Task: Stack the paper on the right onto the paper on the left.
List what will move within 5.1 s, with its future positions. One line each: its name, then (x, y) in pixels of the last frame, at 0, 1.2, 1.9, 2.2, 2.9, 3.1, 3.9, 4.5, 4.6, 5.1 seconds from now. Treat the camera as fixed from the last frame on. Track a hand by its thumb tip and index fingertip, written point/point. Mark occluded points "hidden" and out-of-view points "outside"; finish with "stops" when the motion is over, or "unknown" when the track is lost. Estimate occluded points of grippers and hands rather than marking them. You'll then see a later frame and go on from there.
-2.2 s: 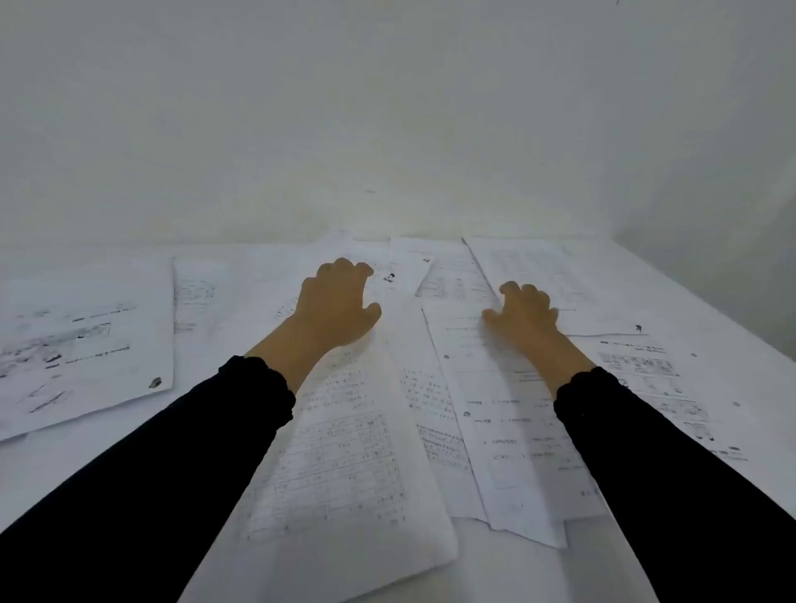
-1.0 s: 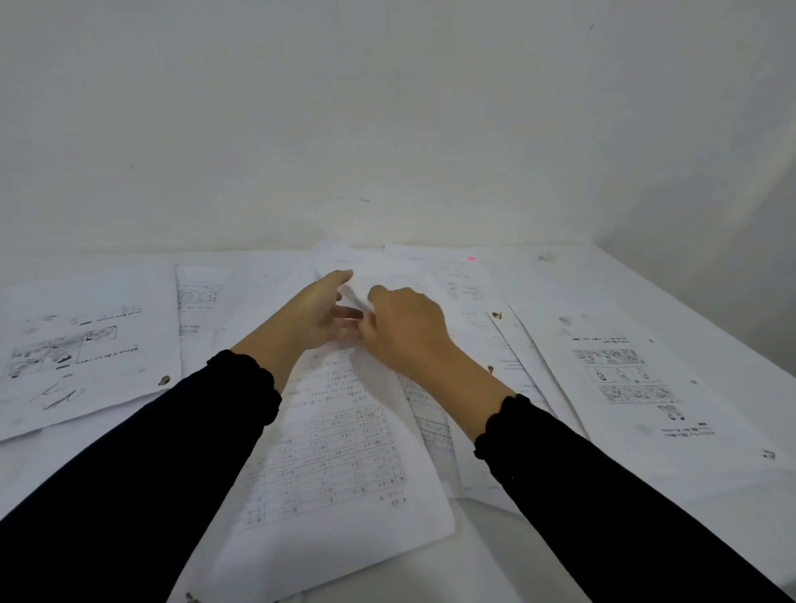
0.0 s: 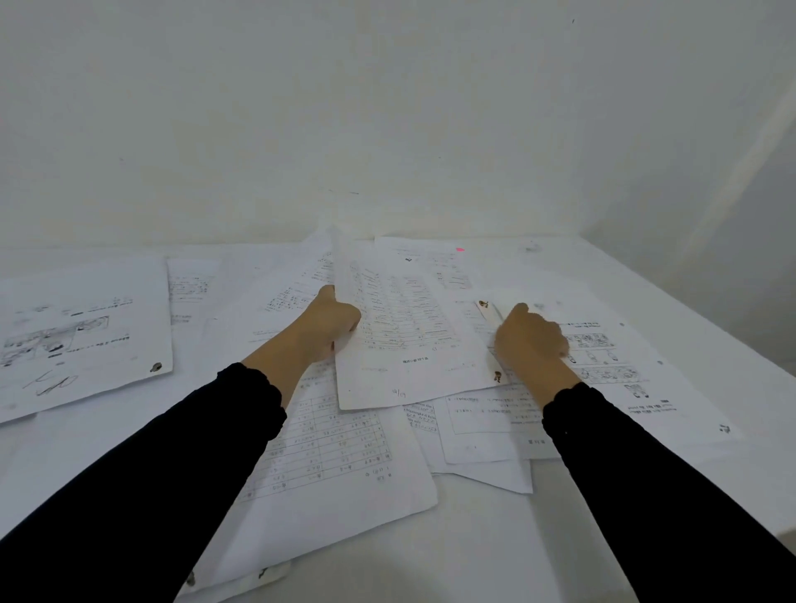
sheet with columns of text: (404, 326) (350, 369) (303, 379) (317, 380) (278, 386) hidden hidden hidden hidden hidden
cream sheet with rows of pictures: (607, 367) (413, 330) (382, 334) (383, 333) (296, 380) (234, 402) hidden hidden hidden hidden
worksheet with large pink mark: hidden (595, 373) (577, 366) (517, 329) (369, 343) (342, 345) (339, 350) (317, 375) (303, 371) hidden
sheet with dense text: hidden hidden hidden hidden (524, 343) (511, 351) (472, 337) (374, 353) (366, 342) (370, 265)
left hand: (350, 325)/(350, 297) (358, 313)/(355, 291) (321, 308)/(328, 292) (329, 304)/(336, 284) (306, 309)/(308, 289) (266, 300)/(277, 292) (279, 307)/(291, 304) (339, 316)/(323, 294) (328, 307)/(316, 281) (303, 249)/(301, 227)
right hand: (506, 342)/(521, 328) (455, 300)/(447, 284) (482, 314)/(474, 324) (432, 272)/(428, 290) (417, 291)/(402, 297) (446, 306)/(460, 308) (417, 291)/(419, 303) (352, 294)/(337, 283) (363, 285)/(357, 273) (431, 264)/(433, 285)

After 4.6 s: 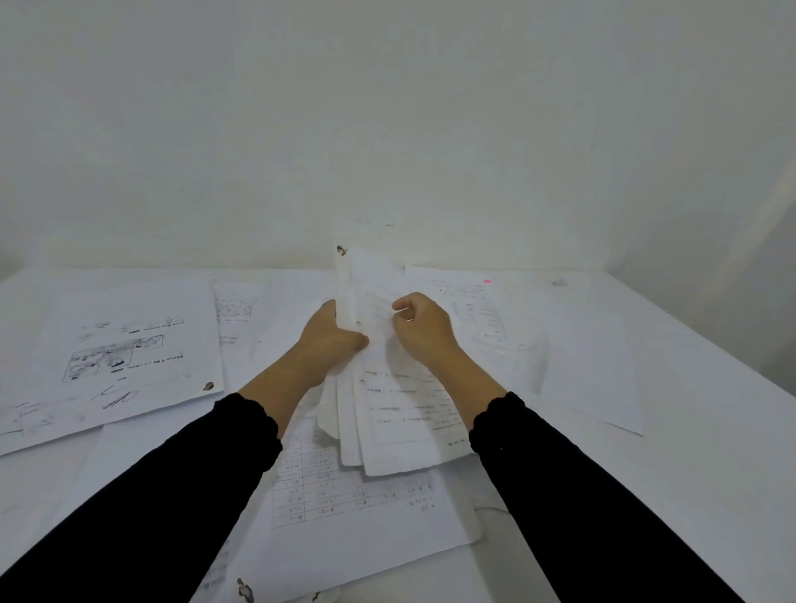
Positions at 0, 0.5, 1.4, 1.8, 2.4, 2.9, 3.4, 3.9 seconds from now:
sheet with dense text: (408, 373) (416, 300) (390, 366) (374, 359) (336, 337) (341, 358) hidden hidden
sheet with small table and text: hidden (501, 432) (514, 412) (507, 374) (497, 293) (437, 344) (406, 333) (419, 260)
left hand: (369, 336)/(357, 310) (350, 281)/(347, 261) (336, 328)/(328, 315) (307, 320)/(312, 316) (264, 310)/(277, 305) (323, 317)/(330, 315) (357, 297)/(349, 283) (371, 235)/(356, 222)
right hand: (402, 317)/(395, 304) (468, 299)/(469, 319) (512, 359)/(553, 335) (549, 302)/(552, 284) (581, 252)/(585, 256) (508, 284)/(523, 276) (455, 292)/(486, 294) (479, 259)/(482, 263)

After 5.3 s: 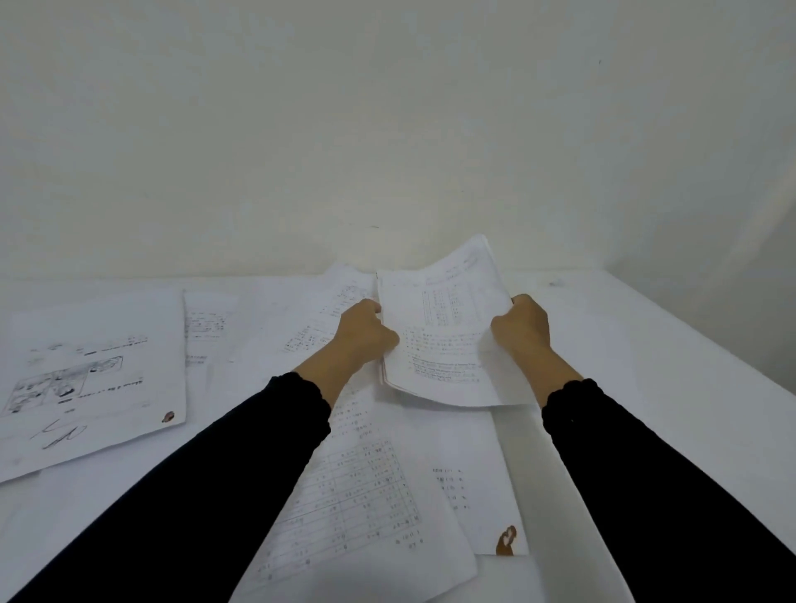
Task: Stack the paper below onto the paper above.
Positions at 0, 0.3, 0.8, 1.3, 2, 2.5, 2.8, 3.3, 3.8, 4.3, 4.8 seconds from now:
sheet with small table and text: (448, 329) (443, 344) (415, 353) stops
worksheet with large grid table: (342, 491) (342, 491) (342, 491) (296, 513) (262, 451) (277, 419) (280, 412) (245, 417) (231, 381) (159, 395) (142, 398)
sheet with comic strip and scribbles: (77, 379) (77, 379) (77, 379) (77, 379) (77, 379) (77, 379) (112, 375) (149, 378) (146, 332) (222, 227) (213, 226)
left hand: (393, 337)/(379, 308) (390, 351)/(384, 329) (296, 348)/(284, 327) (265, 415)/(242, 364) (245, 328)/(237, 317) (107, 351)/(68, 336) (124, 367)/(71, 367) (163, 364)/(77, 355) (115, 294)/(118, 293) (162, 265)/(164, 275) (152, 281)/(139, 311)
right hand: (506, 322)/(508, 312) (499, 338)/(507, 327) (372, 330)/(378, 317) (295, 425)/(329, 356) (307, 359)/(367, 303) (368, 322)/(359, 318) (366, 322)/(358, 316) (339, 334)/(331, 324) (336, 310)/(330, 302) (308, 318)/(306, 308) (281, 332)/(295, 325)

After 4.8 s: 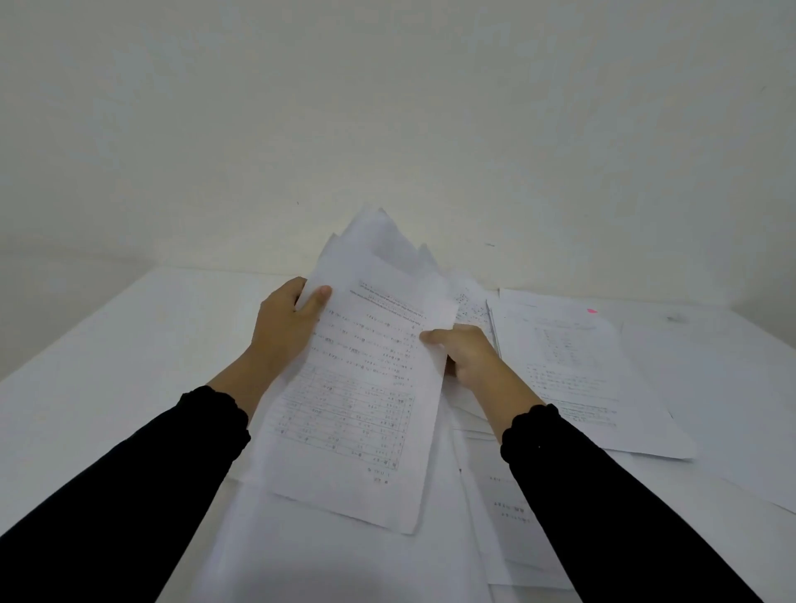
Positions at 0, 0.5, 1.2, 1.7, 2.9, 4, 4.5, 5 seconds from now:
worksheet with large grid table: (354, 388) (381, 355) (454, 386) (441, 409) (427, 303) (444, 296) (506, 283) (559, 357)
sheet with comic strip and scribbles: (373, 239) (398, 214) (452, 260) (423, 264) (454, 133) hidden hidden hidden
mostly blank sheet with numbered lines: (342, 547) (342, 547) (328, 537) (302, 497) hidden hidden hidden hidden
left hand: (326, 283)/(313, 309) (283, 310)/(275, 309) (337, 420)/(323, 372) (333, 334)/(333, 321) (365, 240)/(352, 235) (387, 265)/(359, 252) (446, 284)/(440, 260) (498, 349)/(502, 341)
right hand: (418, 340)/(425, 335) (459, 295)/(457, 283) (512, 332)/(513, 328) (482, 333)/(481, 326) (513, 233)/(518, 218) (522, 277)/(528, 267) (588, 285)/(580, 268) (633, 358)/(631, 354)

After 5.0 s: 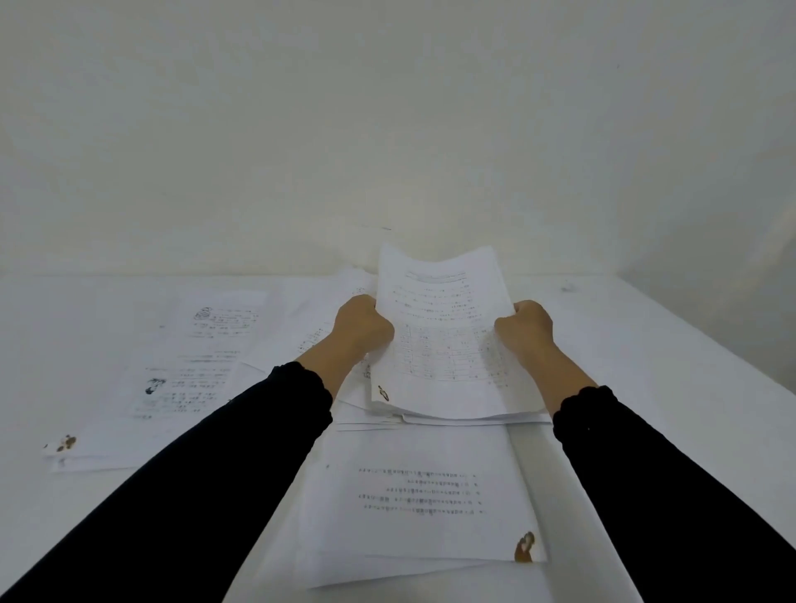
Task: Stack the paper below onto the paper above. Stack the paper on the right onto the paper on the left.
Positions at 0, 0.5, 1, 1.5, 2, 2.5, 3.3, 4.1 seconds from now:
worksheet with large grid table: (445, 336) (451, 352) (441, 324) (372, 240) (230, 291) (94, 408) (112, 501) (112, 501)
worksheet with cartoon faces: (317, 326) (317, 326) (317, 326) (317, 326) (317, 326) (317, 326) (344, 343) (369, 286)
left hand: (381, 334)/(381, 325) (396, 330)/(391, 329) (392, 326)/(390, 306) (338, 236)/(305, 217) (192, 229)/(186, 212) (79, 340)/(85, 327) (254, 321)/(240, 289) (294, 300)/(275, 289)
right hand: (512, 329)/(508, 327) (482, 354)/(519, 343) (496, 322)/(503, 317) (448, 252)/(461, 239) (370, 269)/(362, 256) (245, 372)/(250, 367) (382, 335)/(421, 334) (440, 295)/(431, 282)

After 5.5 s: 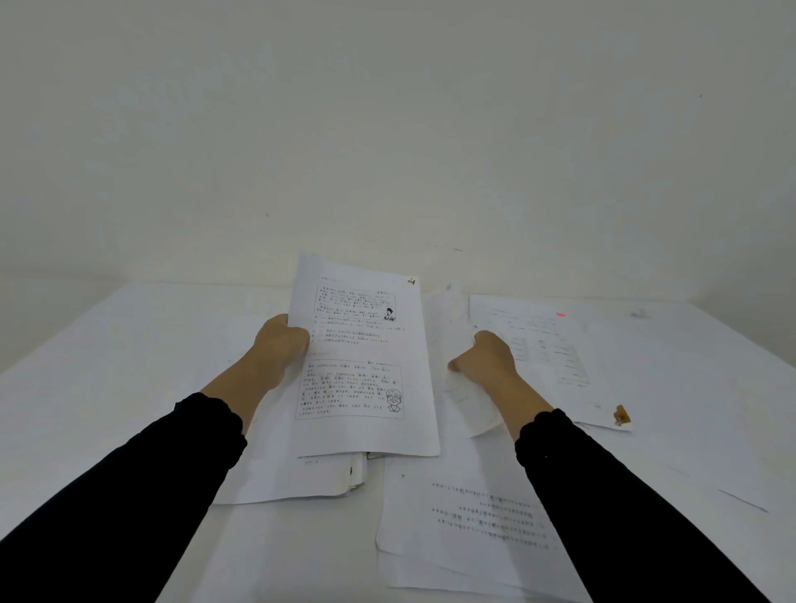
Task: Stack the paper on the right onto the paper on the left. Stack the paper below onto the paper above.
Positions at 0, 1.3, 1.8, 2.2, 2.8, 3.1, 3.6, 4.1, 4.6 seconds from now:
worksheet with cartoon faces: (361, 358) (357, 349) (300, 225) (308, 457) (296, 487) hidden hidden hidden hidden
paper packet marked with an X: (458, 361) (472, 254) (396, 275) (327, 359) (306, 409) (342, 406) stops
sheet with five text lines and brown stain: (473, 491) (473, 491) (473, 491) (473, 491) (473, 491) (473, 491) (473, 491) (493, 468) (509, 399)
left hand: (303, 340)/(312, 326) (308, 305)/(316, 294) (328, 282)/(334, 257) (269, 325)/(258, 307) (261, 365)/(243, 343) (344, 347)/(333, 315) (453, 383)/(415, 348) (450, 391)/(427, 367) (453, 316)/(445, 311)
right hand: (455, 365)/(466, 353) (508, 278)/(511, 259) (451, 291)/(471, 272) (391, 334)/(403, 321) (375, 369)/(394, 356) (462, 357)/(476, 347) (530, 378)/(583, 383) (515, 395)/(548, 385) (529, 353)/(530, 349)

